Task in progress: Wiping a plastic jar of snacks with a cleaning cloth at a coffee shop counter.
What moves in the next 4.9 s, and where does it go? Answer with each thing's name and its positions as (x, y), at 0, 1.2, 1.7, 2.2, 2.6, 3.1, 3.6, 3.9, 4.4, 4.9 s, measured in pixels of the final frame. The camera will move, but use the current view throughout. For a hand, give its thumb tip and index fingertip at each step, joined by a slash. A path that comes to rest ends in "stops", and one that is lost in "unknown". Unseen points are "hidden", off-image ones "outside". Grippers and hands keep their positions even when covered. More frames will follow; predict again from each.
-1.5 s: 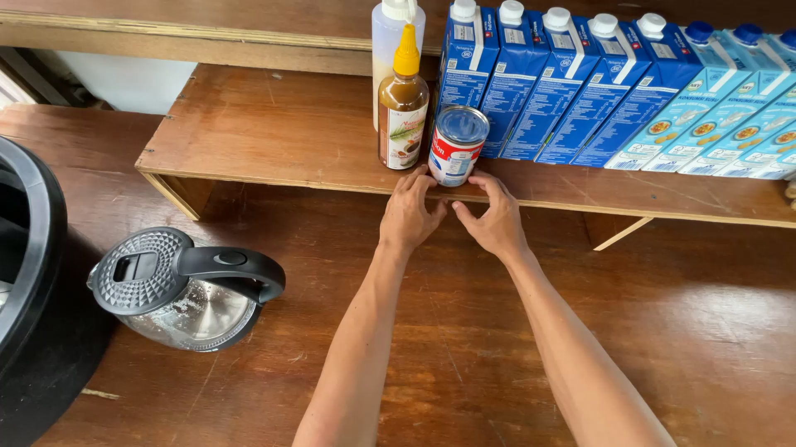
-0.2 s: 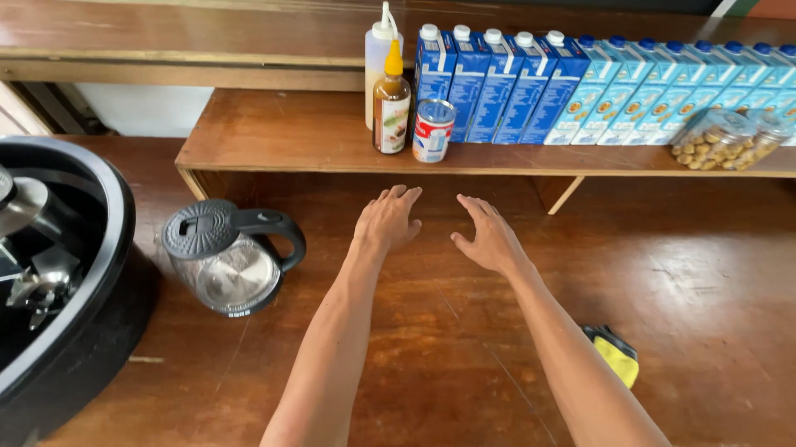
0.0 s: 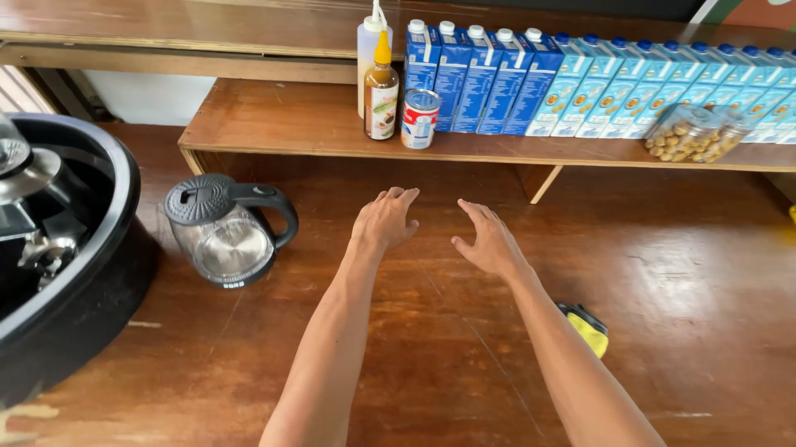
left hand: (415, 225)/(416, 193) (482, 410)/(475, 359) outside/(449, 446) outside outside outside outside outside outside outside
right hand: (456, 243)/(461, 203) (569, 416)/(567, 353) outside/(555, 434) outside outside outside outside outside outside outside

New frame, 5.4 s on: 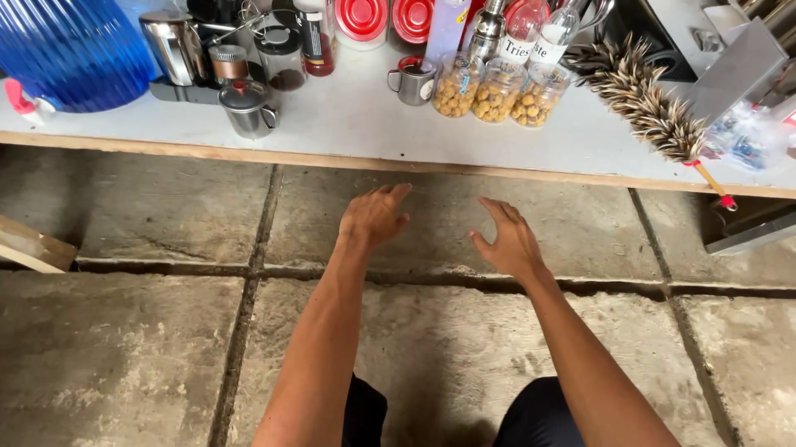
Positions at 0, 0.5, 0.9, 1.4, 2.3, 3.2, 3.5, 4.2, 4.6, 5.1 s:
clear plastic jar of round snacks: (455, 88) (455, 88) (455, 88) (455, 88) (455, 88) (455, 88) (455, 88) (455, 88) (455, 88) (490, 64)
left hand: (405, 218)/(409, 189) (388, 209)/(386, 205) (383, 199)/(385, 193) (418, 190)/(417, 169) (496, 169)/(488, 148) (481, 149)/(474, 114) (470, 134)/(463, 98) (484, 108)/(470, 68) stops
right hand: (474, 238)/(479, 200) (486, 230)/(495, 192) (473, 214)/(481, 177) (509, 192)/(514, 157) (567, 163)/(571, 130) (525, 153)/(536, 116) (504, 139)/(517, 100) (486, 115)/(503, 70) (484, 104)/(496, 66) (477, 103)/(488, 72)

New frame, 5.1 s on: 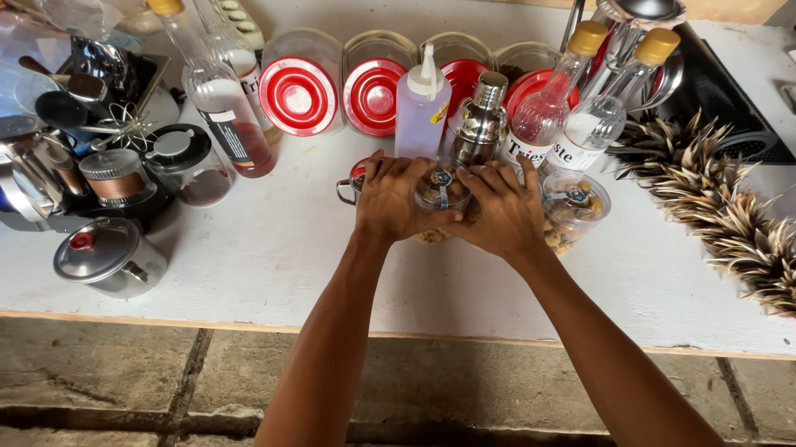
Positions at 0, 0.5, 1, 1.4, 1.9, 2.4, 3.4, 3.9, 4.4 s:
clear plastic jar of round snacks: (439, 199) (436, 199) (432, 201) (435, 215) (447, 252) (441, 279) (463, 307) (454, 308) (452, 306)
left hand: (460, 223)/(431, 168) (455, 217)/(429, 166) (453, 228)/(429, 172) (459, 247)/(435, 191) (480, 300)/(452, 235) (477, 342)/(444, 268) (498, 408)/(468, 302) (486, 393)/(438, 304) (500, 392)/(448, 313)
right hand: (443, 217)/(459, 172) (441, 217)/(456, 173) (446, 221)/(449, 176) (444, 243)/(454, 193) (448, 293)/(473, 238) (447, 333)/(468, 277) (461, 404)/(506, 315) (452, 410)/(496, 321) (452, 397)/(500, 313)

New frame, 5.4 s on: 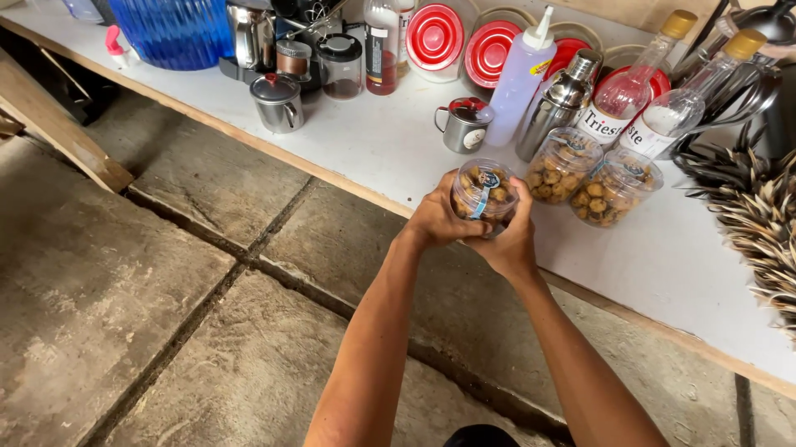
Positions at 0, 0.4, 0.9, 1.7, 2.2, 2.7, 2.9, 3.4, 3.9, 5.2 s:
clear plastic jar of round snacks: (483, 196) (452, 203) (296, 232) outside outside hidden hidden hidden hidden hidden
left hand: (497, 231)/(475, 178) (466, 239)/(441, 186) (312, 273)/(283, 217) outside outside unknown
right hand: (460, 231)/(513, 179) (434, 247)/(492, 170) (280, 285)/(325, 193) outside outside unknown

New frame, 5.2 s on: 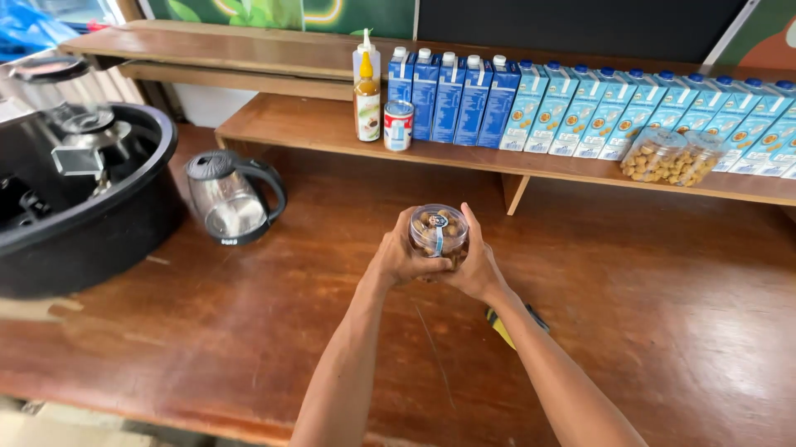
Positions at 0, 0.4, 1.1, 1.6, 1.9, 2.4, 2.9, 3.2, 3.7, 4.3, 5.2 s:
clear plastic jar of round snacks: (438, 235) (424, 202) (408, 256) (404, 279) (404, 283) (407, 291) stops
left hand: (455, 264)/(426, 209) (431, 229)/(415, 180) (412, 283)/(403, 239) (408, 305)/(397, 262) (395, 318)/(394, 268) (374, 277)/(376, 249) (384, 224)/(385, 186) (411, 212)/(414, 176) (498, 235)/(505, 201) (528, 272)/(537, 237) (506, 344)/(518, 318)
right hand: (428, 278)/(467, 203) (410, 239)/(452, 178) (399, 288)/(426, 237) (397, 310)/(421, 259) (397, 314)/(422, 261) (435, 275)/(431, 248) (441, 233)/(444, 199) (466, 226)/(472, 191) (555, 257)/(568, 220) (560, 290)/(575, 255) (514, 352)/(529, 322)

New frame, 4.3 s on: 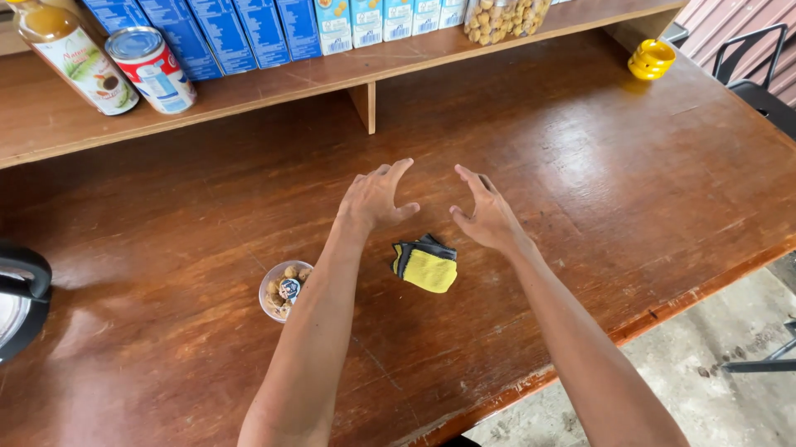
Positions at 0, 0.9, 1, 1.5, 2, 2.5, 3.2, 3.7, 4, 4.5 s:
clear plastic jar of round snacks: (285, 292) (285, 292) (285, 292) (285, 292) (285, 292) (285, 292) (285, 292) (291, 300) (303, 302) (300, 308)
yellow and grey cleaning cloth: (425, 264) (433, 261) (433, 261) (437, 214) (406, 208) (331, 230) (263, 243) (265, 258) (281, 262) (306, 274)
left hand: (417, 208)/(411, 161) (424, 287)/(424, 250) (425, 282)/(424, 252) (432, 238)/(429, 201) (395, 232)/(390, 199) (324, 258)/(309, 225) (264, 271)/(255, 201) (280, 277)/(273, 241) (295, 280)/(282, 242) (319, 291)/(305, 258)
right hand: (456, 214)/(458, 169) (435, 291)/(436, 250) (435, 288)/(437, 253) (437, 238)/(444, 207) (411, 232)/(408, 197) (344, 253)/(322, 212) (263, 262)/(254, 224) (279, 328)/(277, 263) (290, 319)/(289, 272) (292, 315)/(289, 267)

